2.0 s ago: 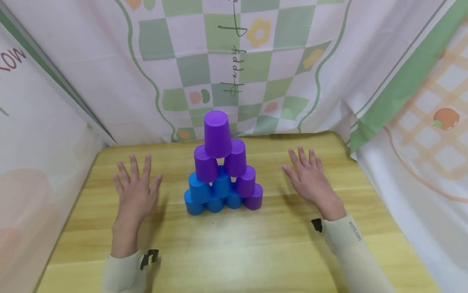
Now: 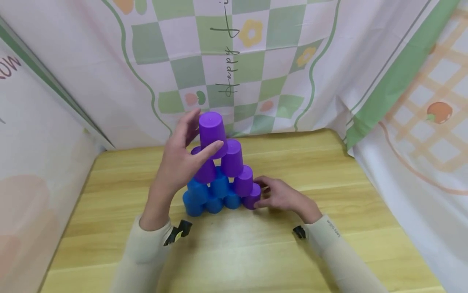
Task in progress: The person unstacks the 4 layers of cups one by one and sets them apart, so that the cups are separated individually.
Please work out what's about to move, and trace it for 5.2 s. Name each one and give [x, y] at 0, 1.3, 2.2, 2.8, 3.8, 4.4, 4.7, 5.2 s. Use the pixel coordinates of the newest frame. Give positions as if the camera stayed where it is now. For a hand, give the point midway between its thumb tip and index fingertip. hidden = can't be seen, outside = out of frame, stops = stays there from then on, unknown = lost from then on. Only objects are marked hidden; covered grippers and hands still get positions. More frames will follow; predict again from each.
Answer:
purple plastic cup: [212, 134] [176, 136] [127, 153] [116, 164] [108, 182] [109, 186] stops
left hand: [220, 127] [187, 128] [134, 145] [124, 158] [115, 178] [114, 183] stops

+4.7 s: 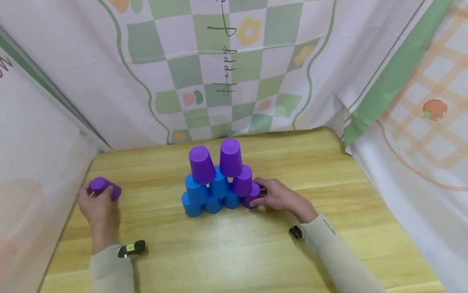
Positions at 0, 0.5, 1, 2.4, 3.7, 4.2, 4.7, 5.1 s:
left hand: [110, 185] [110, 186] [110, 186] [106, 175] [148, 158] [170, 156] [197, 153] [211, 156]

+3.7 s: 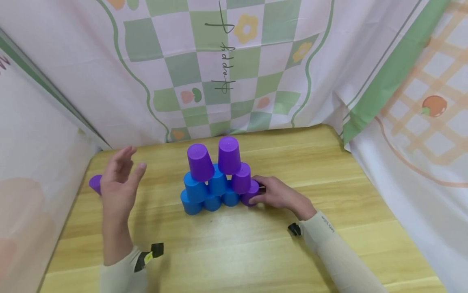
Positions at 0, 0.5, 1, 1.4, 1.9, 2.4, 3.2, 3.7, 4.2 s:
purple plastic cup: [200, 162] [200, 162] [200, 162] [200, 163] [200, 162] [200, 162] [189, 161] [179, 161] [168, 159]
left hand: [146, 156] [169, 154] [195, 151] [209, 153] [211, 155] [212, 156] [199, 153] [189, 153] [176, 152]

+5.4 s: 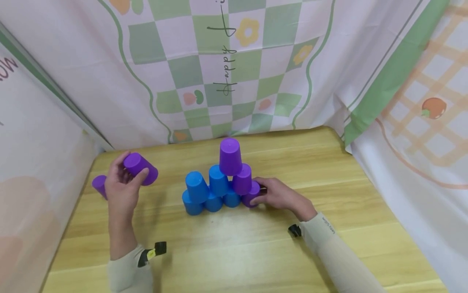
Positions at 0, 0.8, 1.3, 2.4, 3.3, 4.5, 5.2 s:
purple plastic cup: [141, 168] [133, 175] [130, 180] stops
left hand: [148, 162] [140, 170] [136, 176] [133, 177] [134, 177] [127, 165] [146, 155]

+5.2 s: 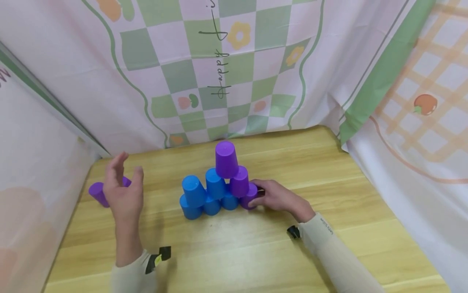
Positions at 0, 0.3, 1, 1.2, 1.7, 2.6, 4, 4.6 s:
left hand: [141, 161] [151, 157] [175, 149] [191, 148] [225, 149] [238, 154] [235, 157] [230, 157]

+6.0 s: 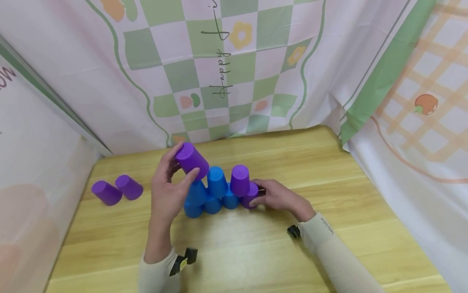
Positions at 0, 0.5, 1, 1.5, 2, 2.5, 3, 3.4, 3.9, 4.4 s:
purple plastic cup: [192, 161] [177, 160] [164, 161] [158, 165] [156, 169] [156, 175] [152, 179] [149, 181] [149, 184] [148, 185]
left hand: [200, 156] [184, 155] [171, 156] [165, 160] [163, 164] [162, 171] [159, 174] [156, 177] [154, 179] [153, 181]

